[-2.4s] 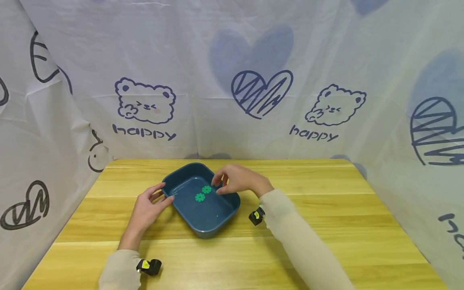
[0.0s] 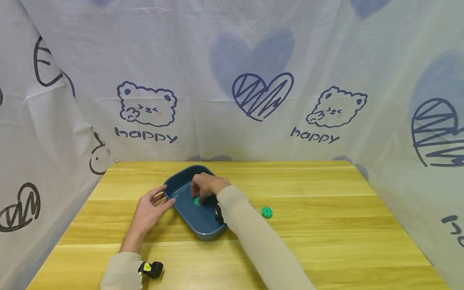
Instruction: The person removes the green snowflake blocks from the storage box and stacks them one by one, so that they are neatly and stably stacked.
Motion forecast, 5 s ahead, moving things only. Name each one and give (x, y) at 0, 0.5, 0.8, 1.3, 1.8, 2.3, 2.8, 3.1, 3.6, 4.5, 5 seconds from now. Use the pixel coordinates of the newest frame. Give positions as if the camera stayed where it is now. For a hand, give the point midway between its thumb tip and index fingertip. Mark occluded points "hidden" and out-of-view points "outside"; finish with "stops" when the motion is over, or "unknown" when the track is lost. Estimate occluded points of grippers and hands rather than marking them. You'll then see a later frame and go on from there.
green snowflake block: (198, 201) (196, 203) (194, 202) (192, 200) (192, 192) (198, 190) (216, 190) (228, 191) (249, 195) (264, 202) (267, 206)
right hand: (196, 198) (197, 201) (195, 200) (194, 197) (194, 189) (200, 188) (217, 188) (229, 190) (248, 194) (262, 202) (264, 204)

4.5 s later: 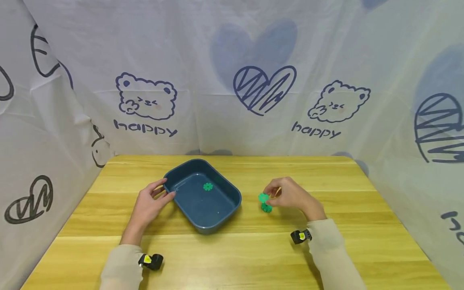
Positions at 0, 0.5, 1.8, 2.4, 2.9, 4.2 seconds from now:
green snowflake block: (264, 197) (267, 201) (267, 205) stops

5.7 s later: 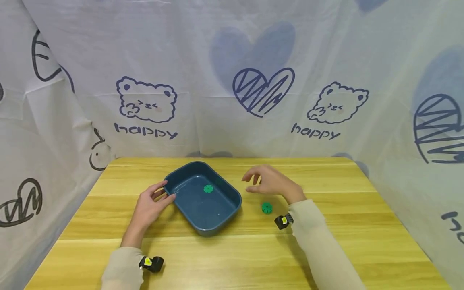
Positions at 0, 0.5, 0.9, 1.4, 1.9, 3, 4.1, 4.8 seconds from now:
green snowflake block: (208, 188) (208, 188) (208, 188) (208, 188) (208, 188) (200, 196) (197, 196) (197, 186)
right hand: (242, 184) (215, 181) (201, 181) (197, 182) (200, 186) (198, 194) (197, 195) (197, 184)

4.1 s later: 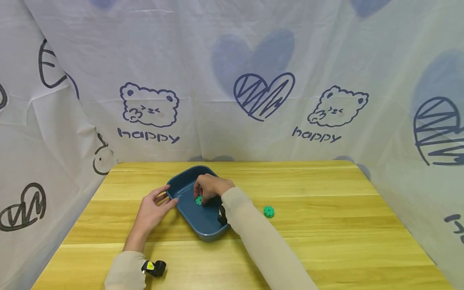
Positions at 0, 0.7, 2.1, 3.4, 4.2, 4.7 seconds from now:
green snowflake block: (199, 200) (199, 189) (244, 189) (267, 206) stops
right hand: (199, 199) (199, 188) (241, 189) (263, 205) stops

